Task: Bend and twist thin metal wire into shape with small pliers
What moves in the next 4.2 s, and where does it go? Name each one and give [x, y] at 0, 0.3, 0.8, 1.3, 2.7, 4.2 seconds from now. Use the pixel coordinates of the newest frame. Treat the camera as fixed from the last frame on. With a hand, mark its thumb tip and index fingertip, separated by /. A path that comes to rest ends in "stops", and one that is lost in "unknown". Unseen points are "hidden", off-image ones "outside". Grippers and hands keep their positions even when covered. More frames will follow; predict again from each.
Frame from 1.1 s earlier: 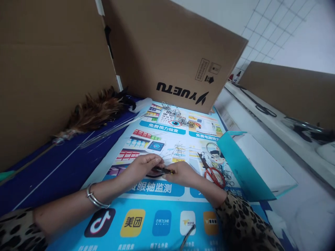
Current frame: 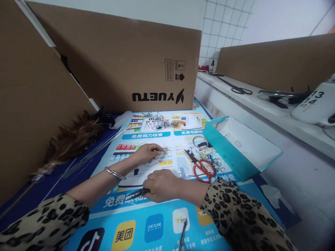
small black and yellow pliers: [142, 192] [146, 189] [148, 173] [149, 176] [147, 184] [145, 180]
thin metal wire piece: hidden hidden [134, 190] [134, 188] [135, 190] [123, 185]
left hand: [162, 153]/[163, 152] [147, 155]/[147, 153] [128, 198]/[132, 194] [130, 197]/[130, 194] [135, 191]/[137, 187] [122, 175]/[125, 180]
right hand: [145, 197]/[148, 187] [147, 191]/[150, 185] [149, 179]/[153, 175] [148, 180]/[153, 176] [144, 191]/[148, 189] [150, 177]/[152, 175]

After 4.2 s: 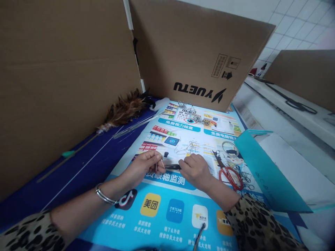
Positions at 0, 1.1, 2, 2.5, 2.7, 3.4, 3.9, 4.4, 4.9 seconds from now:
small black and yellow pliers: [175, 167] [174, 169] [173, 170] [173, 171] [173, 171] [175, 174] [178, 177] [177, 179] [177, 180]
thin metal wire piece: [160, 164] [160, 166] [160, 168] [161, 168] [160, 168] [161, 168] [164, 172] [166, 175] [167, 176]
left hand: [162, 155]/[162, 160] [163, 157]/[163, 165] [164, 158]/[162, 166] [164, 158]/[162, 164] [164, 158]/[161, 165] [165, 160]/[163, 165] [166, 164]/[165, 169] [168, 168]/[167, 172] [168, 169]/[167, 174]
right hand: [181, 166]/[182, 164] [182, 166]/[177, 162] [182, 167]/[178, 163] [182, 168]/[178, 164] [181, 170]/[179, 166] [176, 179]/[180, 175] [177, 182]/[183, 185] [180, 185]/[190, 187] [180, 187]/[190, 188]

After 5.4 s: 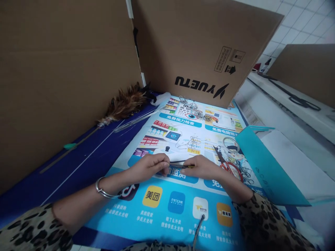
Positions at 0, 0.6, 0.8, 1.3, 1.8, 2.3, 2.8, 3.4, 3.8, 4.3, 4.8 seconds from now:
small black and yellow pliers: [182, 167] [176, 165] [174, 166] [172, 167] [171, 167] [171, 168] [171, 167] [171, 168] [171, 167] [172, 166] [176, 168]
thin metal wire piece: [169, 166] [163, 159] [163, 160] [164, 161] [164, 162] [164, 162] [165, 162] stops
left hand: [169, 163]/[168, 168] [165, 151]/[164, 158] [165, 151]/[164, 158] [166, 153]/[164, 159] [167, 153]/[165, 160] [167, 154]/[166, 160] [167, 154]/[166, 160] [167, 154]/[166, 161] [166, 152]/[164, 159] [166, 153]/[166, 158] [166, 156]/[168, 161]
right hand: [182, 172]/[188, 175] [181, 166]/[181, 159] [182, 164]/[179, 159] [180, 165]/[177, 160] [179, 165]/[176, 160] [179, 165]/[176, 161] [179, 165]/[177, 161] [179, 165]/[177, 161] [179, 164]/[178, 162] [179, 167]/[180, 166] [176, 170]/[177, 167]

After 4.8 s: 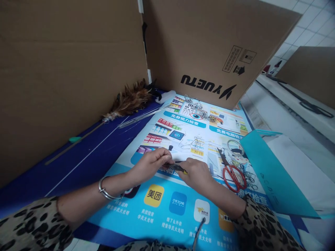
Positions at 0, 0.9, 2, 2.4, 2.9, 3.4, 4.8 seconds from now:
small black and yellow pliers: [179, 168] [180, 166] [182, 162] [182, 161] [180, 163] [178, 167] [180, 168]
thin metal wire piece: [171, 161] [168, 159] [168, 154] [168, 154] [168, 157] [168, 161] [168, 162]
left hand: [171, 156]/[172, 161] [168, 149]/[168, 154] [168, 147]/[167, 152] [168, 147]/[167, 152] [169, 149]/[168, 154] [171, 155]/[169, 160] [170, 155]/[168, 159]
right hand: [179, 171]/[180, 167] [180, 168]/[184, 167] [184, 163]/[187, 164] [184, 163]/[187, 163] [185, 163]/[188, 164] [183, 167]/[185, 166] [182, 170]/[184, 169]

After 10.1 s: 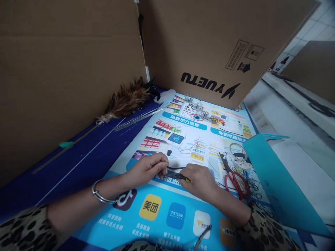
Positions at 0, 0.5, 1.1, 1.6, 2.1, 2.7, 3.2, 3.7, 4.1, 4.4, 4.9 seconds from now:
small black and yellow pliers: [180, 176] [180, 174] [185, 168] [204, 149] [200, 148] [207, 146] stops
thin metal wire piece: [167, 169] [168, 170] [178, 145] [198, 148] [193, 152] [197, 150] [197, 152] [198, 152] [198, 154] [198, 157] [199, 157]
left hand: [167, 163]/[167, 169] [168, 164]/[168, 169] [178, 147]/[179, 150] [200, 148]/[199, 148] [195, 148]/[192, 149] [194, 146]/[193, 152] [198, 150]/[195, 156] [198, 148]/[196, 155] [199, 153]/[192, 159] [199, 155]/[196, 160] [200, 154]/[197, 158]
right hand: [181, 179]/[183, 179] [179, 179]/[183, 177] [184, 173]/[185, 173] [199, 153]/[198, 153] [194, 153]/[195, 155] [201, 151]/[202, 152] stops

